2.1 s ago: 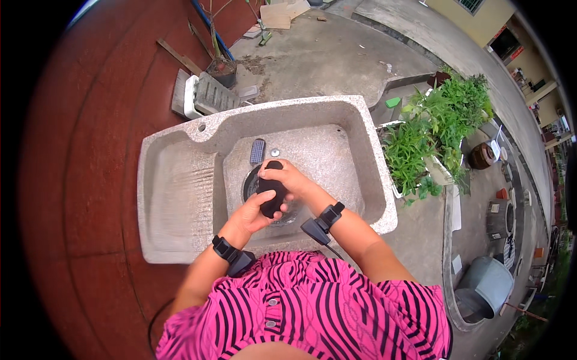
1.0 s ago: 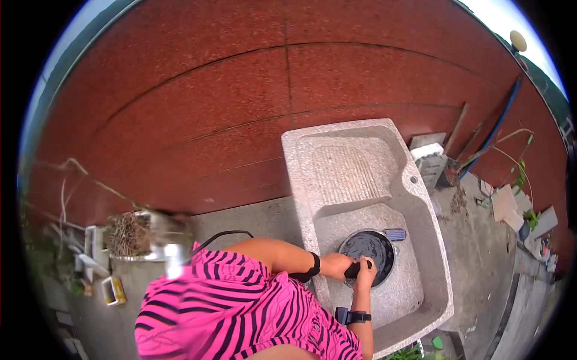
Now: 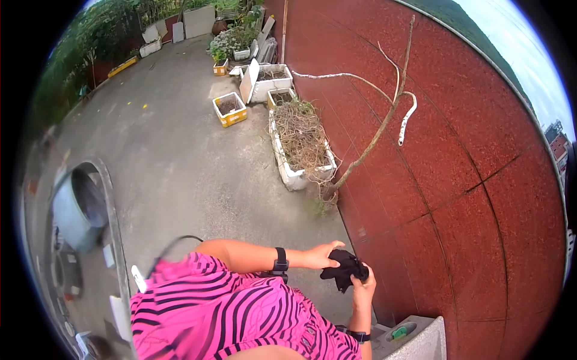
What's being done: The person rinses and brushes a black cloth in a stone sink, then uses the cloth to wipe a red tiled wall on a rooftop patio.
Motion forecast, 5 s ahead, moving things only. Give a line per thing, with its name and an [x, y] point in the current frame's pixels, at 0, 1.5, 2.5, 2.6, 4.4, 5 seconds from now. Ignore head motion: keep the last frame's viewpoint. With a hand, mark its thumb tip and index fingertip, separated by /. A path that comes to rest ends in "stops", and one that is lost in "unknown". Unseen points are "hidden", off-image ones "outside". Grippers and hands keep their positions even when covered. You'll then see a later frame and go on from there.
black cloth: [345, 269] [195, 150] [261, 68] [274, 58] [372, 11] outside
left hand: [338, 267]/[346, 252] [189, 140]/[191, 136] [199, 109]/[198, 111] [200, 106]/[198, 108] [260, 69]/[258, 73] [259, 68]/[258, 72]
right hand: [352, 276]/[358, 265] [196, 154]/[198, 150] [273, 57]/[268, 60] [287, 49]/[283, 52] [367, 15]/[373, 7] [342, 4]/outside

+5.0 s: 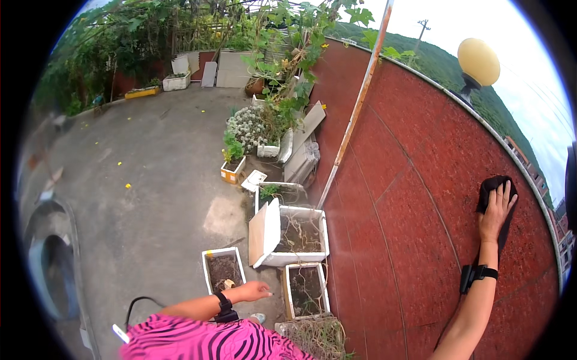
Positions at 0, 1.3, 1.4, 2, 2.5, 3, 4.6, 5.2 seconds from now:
black cloth: [495, 198] [480, 217] [466, 232] [528, 291] [440, 288] hidden [520, 329] [414, 325]
left hand: [271, 295]/[268, 290] [254, 297]/[253, 292] [254, 299]/[252, 294] [276, 314]/[275, 307] [268, 319]/[264, 311] [252, 316]/[246, 310] [272, 324]/[270, 317] [251, 327]/[248, 319]
right hand: [486, 209]/[493, 189] [455, 214]/[464, 195] [444, 228]/[449, 214] [525, 292]/[535, 282] [439, 291]/[440, 280] unknown

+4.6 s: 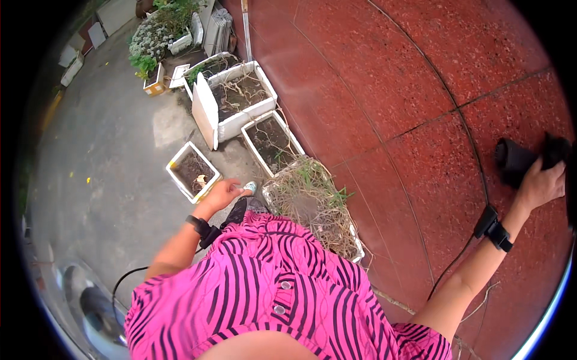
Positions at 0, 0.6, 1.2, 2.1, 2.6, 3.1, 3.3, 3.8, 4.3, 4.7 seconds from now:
black cloth: [530, 158] [393, 140] [377, 125] [533, 116] outside [487, 20] [538, 132] [510, 291] [531, 165] [510, 137]
left hand: [240, 192]/[236, 185] [225, 208]/[219, 201] [215, 208]/[209, 201] [232, 198]/[228, 193] [203, 172]/[202, 169] [291, 76]/[297, 65] [367, 44]/[375, 22] [495, 52]/[503, 16] [500, 55]/[508, 19] unknown
right hand: [534, 148]/[550, 148] [393, 141]/[391, 126] [371, 150]/[373, 116] [527, 110]/[549, 125] outside [489, 31]/[494, 11] [533, 145]/[552, 134] [513, 294]/[512, 302] [506, 139]/[525, 150] [485, 135]/[496, 126]

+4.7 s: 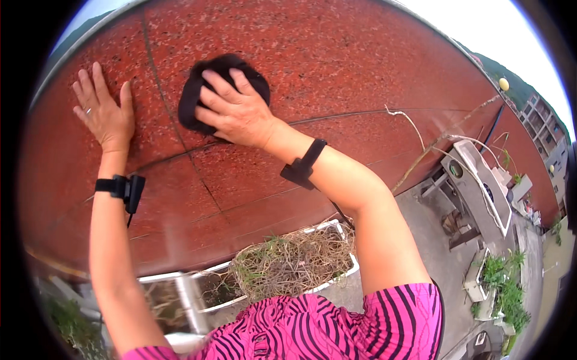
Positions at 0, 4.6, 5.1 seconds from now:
black cloth: [222, 90] [272, 91] [269, 182]
left hand: [128, 78]/[97, 61] [212, 275]/[201, 266] outside
right hand: [216, 122]/[205, 111] [261, 96]/[256, 80] [267, 194]/[255, 194]

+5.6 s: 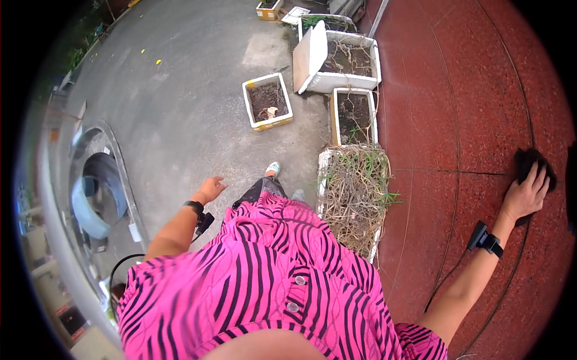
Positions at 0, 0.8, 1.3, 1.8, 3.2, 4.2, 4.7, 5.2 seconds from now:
black cloth: [533, 175] [298, 144] [216, 158] [222, 158] [153, 92] [112, 51] [90, 53] [77, 48]
left hand: [226, 187]/[222, 178] [233, 187]/[225, 179] [202, 175]/[204, 171] [227, 167]/[221, 163] [150, 105]/[149, 97] [101, 55]/[104, 54] [84, 52]/[84, 49] [71, 63]/[67, 69]
right hand: [524, 176]/[532, 157] [300, 140]/[300, 135] [225, 142]/[223, 141] [223, 147]/[225, 138] [143, 58]/[139, 67] [116, 40]/[117, 41] [90, 50]/[94, 48] [81, 39]/[74, 40]

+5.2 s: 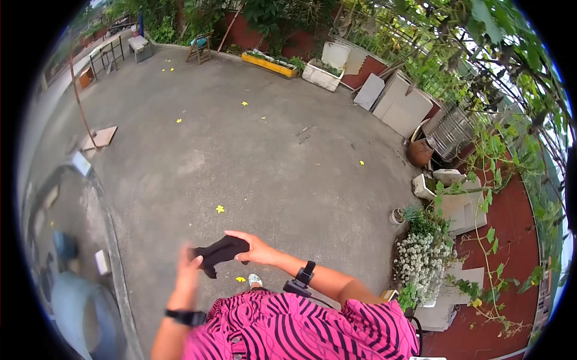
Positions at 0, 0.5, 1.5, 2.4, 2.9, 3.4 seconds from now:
black cloth: [221, 253] [208, 229] [166, 138] [158, 92] [161, 78] [161, 63]
left hand: [200, 258]/[187, 242] [196, 248]/[194, 232] [155, 138]/[164, 145] [150, 88]/[158, 94] [155, 73]/[160, 79] [152, 68]/[155, 73]
right hand: [237, 257]/[226, 232] [219, 214]/[219, 208] [158, 125]/[159, 125] [158, 83]/[157, 87] [162, 72]/[159, 74] [160, 55]/[157, 61]

